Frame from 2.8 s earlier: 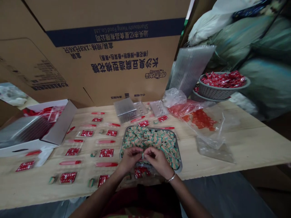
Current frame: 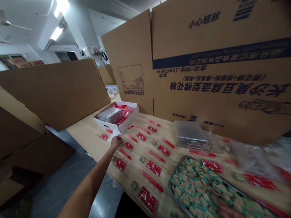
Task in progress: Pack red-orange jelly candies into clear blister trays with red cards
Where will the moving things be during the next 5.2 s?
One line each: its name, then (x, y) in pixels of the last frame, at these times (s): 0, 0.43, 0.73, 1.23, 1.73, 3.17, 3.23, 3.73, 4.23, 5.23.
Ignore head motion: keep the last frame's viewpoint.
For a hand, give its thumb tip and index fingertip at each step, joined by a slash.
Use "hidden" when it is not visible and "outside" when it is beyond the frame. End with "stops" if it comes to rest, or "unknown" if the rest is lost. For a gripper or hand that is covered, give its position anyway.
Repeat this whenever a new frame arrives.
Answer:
small green-tan packets: hidden hidden hidden hidden hidden hidden hidden hidden (249, 216) (225, 203)
left hand: (123, 137)/(122, 139) (120, 141)/(121, 143) (122, 139)/(121, 141) (184, 172)/(188, 175) (198, 184)/(201, 190) unknown

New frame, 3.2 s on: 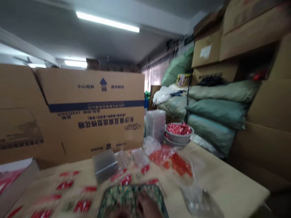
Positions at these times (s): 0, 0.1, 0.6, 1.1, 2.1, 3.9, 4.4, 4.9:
small green-tan packets: hidden hidden hidden (134, 210) (124, 215) (16, 212) (22, 211) (29, 210)
right hand: (138, 191)/(132, 191) (141, 205)/(133, 201) (144, 212)/(140, 216) (134, 213)/(135, 217) (138, 212)/(133, 209) (141, 214)/(142, 215) (132, 208)/(130, 212) (138, 203)/(134, 205)

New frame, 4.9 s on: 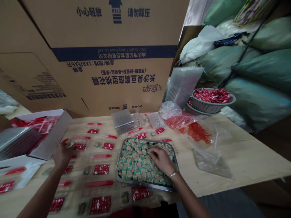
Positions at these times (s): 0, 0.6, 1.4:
left hand: (72, 144)/(68, 147) (129, 163)/(132, 164) (143, 169)/(142, 166)
right hand: (151, 154)/(148, 154) (154, 160)/(153, 162) (152, 159)/(148, 159)

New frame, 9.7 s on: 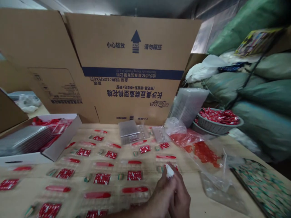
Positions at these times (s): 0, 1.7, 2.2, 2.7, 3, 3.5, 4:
crumpled white tissue: (169, 171) hidden (164, 142) (177, 153) outside (193, 209) (190, 198)
thin stack of clear blister trays: (161, 134) (161, 134) (160, 131) (168, 132) (177, 191) (164, 193) (171, 198)
left hand: (175, 174)/(178, 167) outside/(127, 192) unknown
right hand: (169, 180)/(167, 166) (162, 171)/(156, 165) (167, 134)/(168, 139) (178, 138)/(176, 142) (189, 193)/(186, 195) (210, 202)/(205, 202) (199, 192)/(193, 191)

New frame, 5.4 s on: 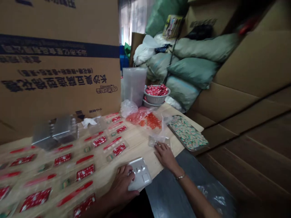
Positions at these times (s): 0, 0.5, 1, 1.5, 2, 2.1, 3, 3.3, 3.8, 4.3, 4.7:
metal tray of green-tan packets: (186, 132) (185, 127) (184, 118) (184, 122) stops
thin stack of clear blister trays: (138, 174) (140, 157) (142, 143) (144, 133) (138, 135) stops
thin stack of clear blister trays: (159, 143) (159, 143) (159, 143) (168, 147) (137, 181) (137, 183) (131, 177) (136, 177) (133, 177) stops
right hand: (156, 152)/(154, 147) (182, 139)/(180, 135) (177, 132)/(175, 130) (169, 158)/(171, 150) (139, 205)/(140, 186) (138, 203)/(139, 186) (131, 192)/(133, 189) (158, 166)/(155, 169) (135, 192)/(137, 186) (134, 200)/(137, 188) (135, 194)/(132, 192)

